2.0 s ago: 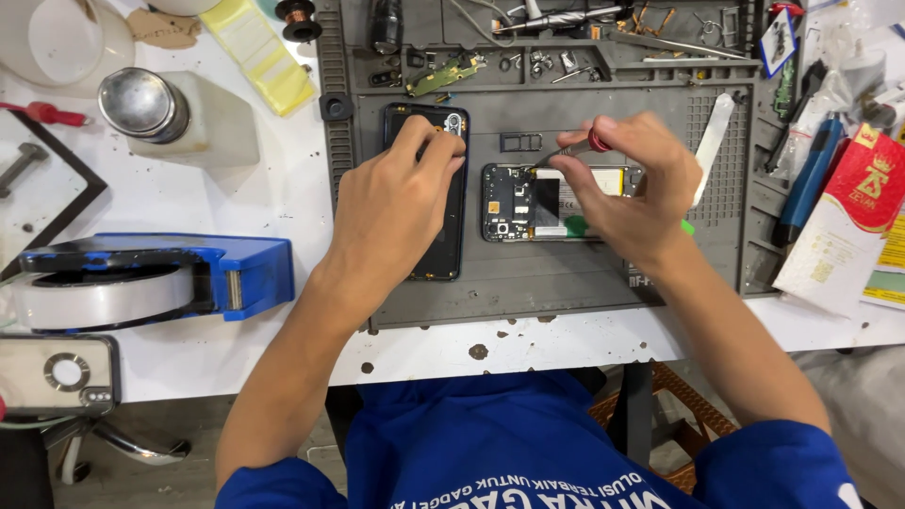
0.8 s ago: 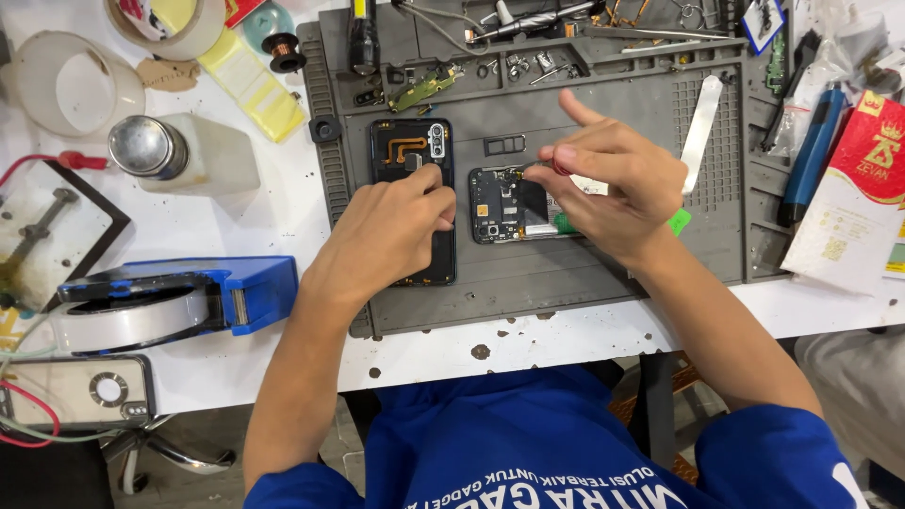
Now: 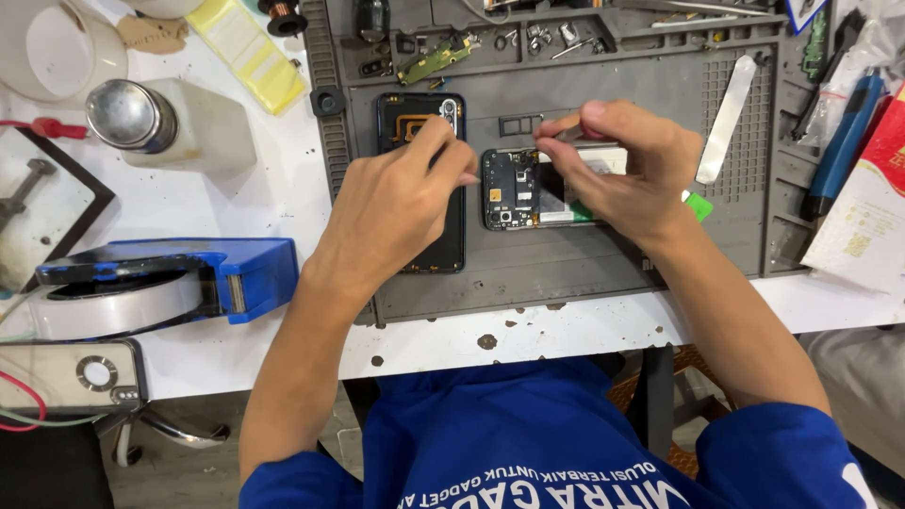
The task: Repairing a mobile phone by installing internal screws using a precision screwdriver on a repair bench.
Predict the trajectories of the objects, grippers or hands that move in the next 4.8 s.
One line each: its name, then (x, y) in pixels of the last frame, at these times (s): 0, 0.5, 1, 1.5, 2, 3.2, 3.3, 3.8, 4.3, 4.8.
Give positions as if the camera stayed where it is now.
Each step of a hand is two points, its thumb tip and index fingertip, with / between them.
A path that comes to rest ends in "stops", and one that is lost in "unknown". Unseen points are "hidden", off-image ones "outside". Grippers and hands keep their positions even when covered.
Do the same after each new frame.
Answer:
silver precision screwdriver with red cap: (568, 131) (569, 129) (654, 153) (639, 156) (591, 131) (519, 166) (522, 163) (536, 157) (542, 159) (512, 141)
left hand: (461, 155)/(450, 173) (476, 150)/(478, 158) (515, 174)/(520, 186) (511, 172)/(514, 186) (484, 160)/(501, 158) (427, 198)/(420, 213) (420, 187)/(418, 193) (426, 120)/(412, 134) (444, 125)/(432, 138) (448, 119)/(456, 124)
right hand: (543, 147)/(588, 112) (546, 144)/(611, 103) (616, 176)/(756, 130) (596, 166)/(728, 139) (529, 153)/(641, 99) (510, 156)/(523, 156) (492, 163)/(523, 149) (511, 163)/(546, 146) (503, 169)/(546, 144) (498, 158)/(524, 104)

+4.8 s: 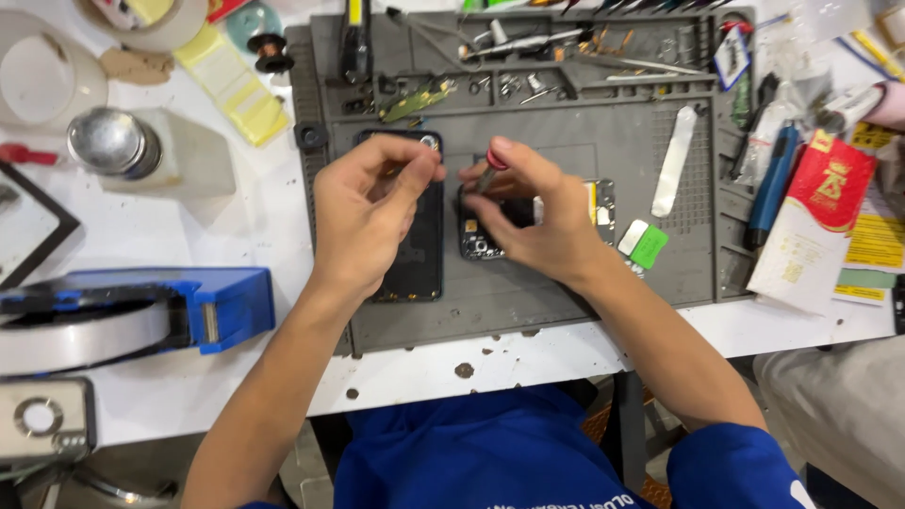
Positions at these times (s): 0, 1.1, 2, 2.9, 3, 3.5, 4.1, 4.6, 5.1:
silver precision screwdriver with red cap: (488, 175) (581, 179) (522, 153) (521, 190) (528, 195) (521, 182) (525, 189) (506, 170) (495, 168)
left hand: (430, 155)/(437, 159) (478, 192)/(486, 199) (420, 198)/(456, 160) (434, 191)/(438, 187) (435, 192)/(439, 186) (438, 189)/(437, 191) (469, 176)/(451, 193) (457, 167)/(460, 179) (451, 161)/(453, 171)
right hand: (475, 191)/(500, 142) (521, 186)/(643, 161) (484, 172)/(557, 118) (509, 182)/(525, 173) (504, 190)/(524, 182) (509, 178)/(521, 164) (504, 189)/(525, 164) (487, 174)/(524, 138) (488, 176)/(513, 140)

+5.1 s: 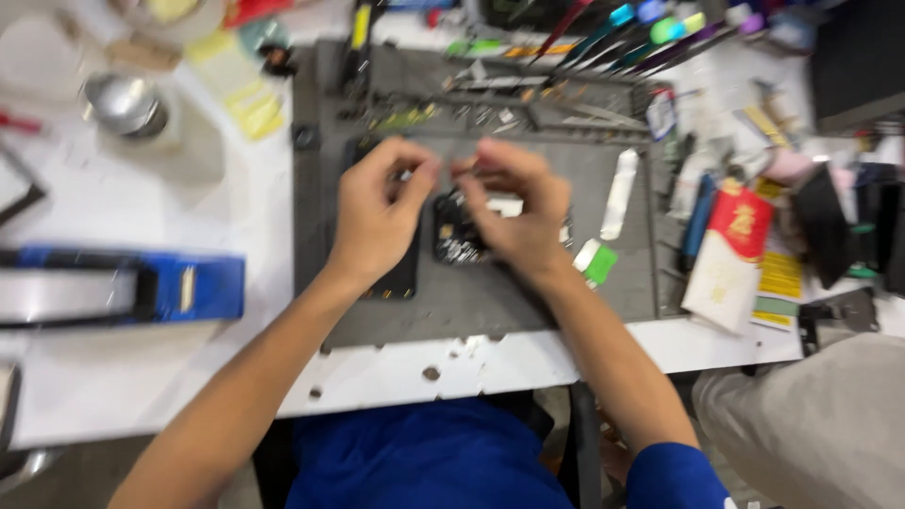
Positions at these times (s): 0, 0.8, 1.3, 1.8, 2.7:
silver precision screwdriver with red cap: (471, 167) (490, 169) (482, 160) (496, 164) (552, 187)
left hand: (432, 160)/(433, 169) (421, 154)/(412, 156) (427, 167)/(425, 177) (452, 165)/(450, 168) (459, 194)/(469, 203)
right hand: (463, 176)/(488, 141) (472, 186)/(504, 151) (465, 190)/(501, 129) (483, 179)/(511, 142) (522, 196)/(614, 173)

